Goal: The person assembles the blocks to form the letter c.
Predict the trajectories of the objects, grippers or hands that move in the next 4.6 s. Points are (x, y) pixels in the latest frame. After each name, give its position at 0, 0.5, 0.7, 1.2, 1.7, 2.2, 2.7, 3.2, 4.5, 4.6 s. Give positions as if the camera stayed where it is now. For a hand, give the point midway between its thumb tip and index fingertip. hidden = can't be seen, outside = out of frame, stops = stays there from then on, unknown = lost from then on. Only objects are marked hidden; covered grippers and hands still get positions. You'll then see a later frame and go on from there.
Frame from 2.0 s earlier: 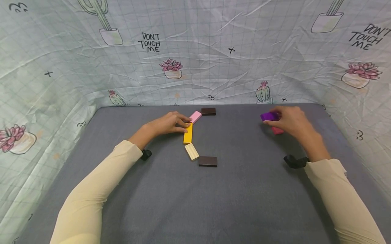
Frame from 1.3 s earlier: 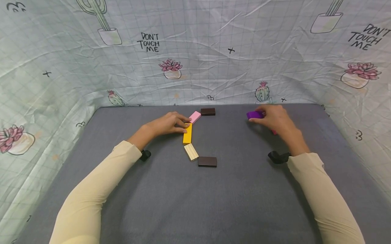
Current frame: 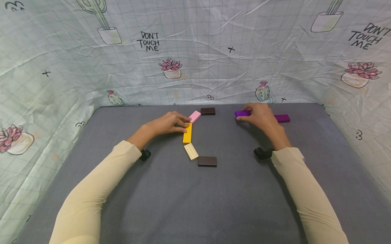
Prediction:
bright violet rectangular block: (243, 114) (238, 112) (236, 112) (232, 111) (228, 110) (226, 112) (223, 112) stops
right hand: (239, 114) (235, 113) (233, 113) (229, 112) (225, 112) (225, 112) (223, 113) stops

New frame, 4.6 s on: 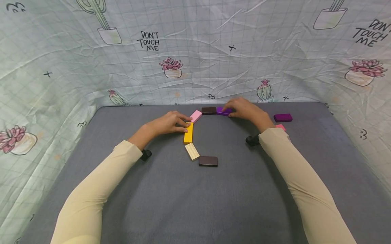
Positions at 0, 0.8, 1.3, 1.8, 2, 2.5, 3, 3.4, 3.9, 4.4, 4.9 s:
dark purple rectangular block: (283, 117) (283, 117) (283, 117) (283, 117) (281, 117) (281, 117) (283, 118) (287, 121) stops
right hand: (225, 114) (241, 115) (260, 116) (274, 115) (277, 117) (279, 119) (282, 122) (285, 122) stops

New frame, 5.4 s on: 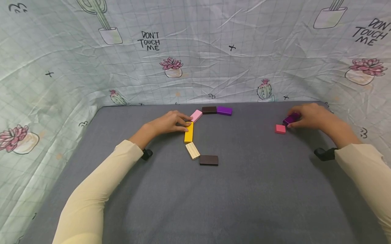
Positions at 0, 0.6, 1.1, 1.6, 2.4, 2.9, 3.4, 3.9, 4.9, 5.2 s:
dark purple rectangular block: (291, 119) (288, 122) (281, 126) (275, 130) (270, 134) (265, 137) (253, 144) (242, 150) (232, 154) (229, 156)
left hand: (188, 129) (188, 129) (187, 129) (187, 129) (189, 129) (198, 144) (206, 165) stops
right hand: (288, 122) (284, 125) (277, 129) (272, 133) (266, 137) (261, 140) (249, 148) (239, 154) (227, 158) (226, 159)

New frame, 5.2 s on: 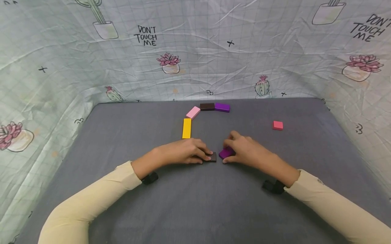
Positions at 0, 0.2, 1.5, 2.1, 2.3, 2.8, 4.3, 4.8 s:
right hand: (224, 156) (228, 155) (228, 157) (227, 157) (227, 157) (227, 157) (228, 158) (237, 147)

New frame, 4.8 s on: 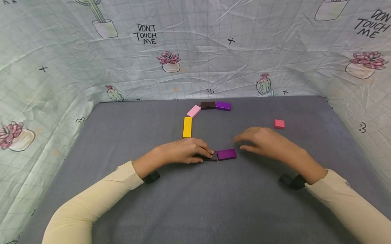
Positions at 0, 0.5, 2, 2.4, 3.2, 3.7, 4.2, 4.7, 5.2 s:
small coral-pink square block: (279, 124) hidden (277, 123) (278, 123) (277, 123) (276, 124) (271, 128) stops
right hand: (238, 146) (258, 131) (273, 126) (277, 124) (276, 126) (275, 126) (269, 130) stops

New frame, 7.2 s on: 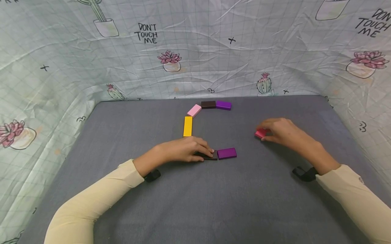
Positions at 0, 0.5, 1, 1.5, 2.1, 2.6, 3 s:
small coral-pink square block: (261, 134) (259, 136) (252, 141) (245, 148) (241, 148) stops
right hand: (260, 135) (257, 137) (250, 144) (243, 150) (238, 152) (236, 151) (235, 153)

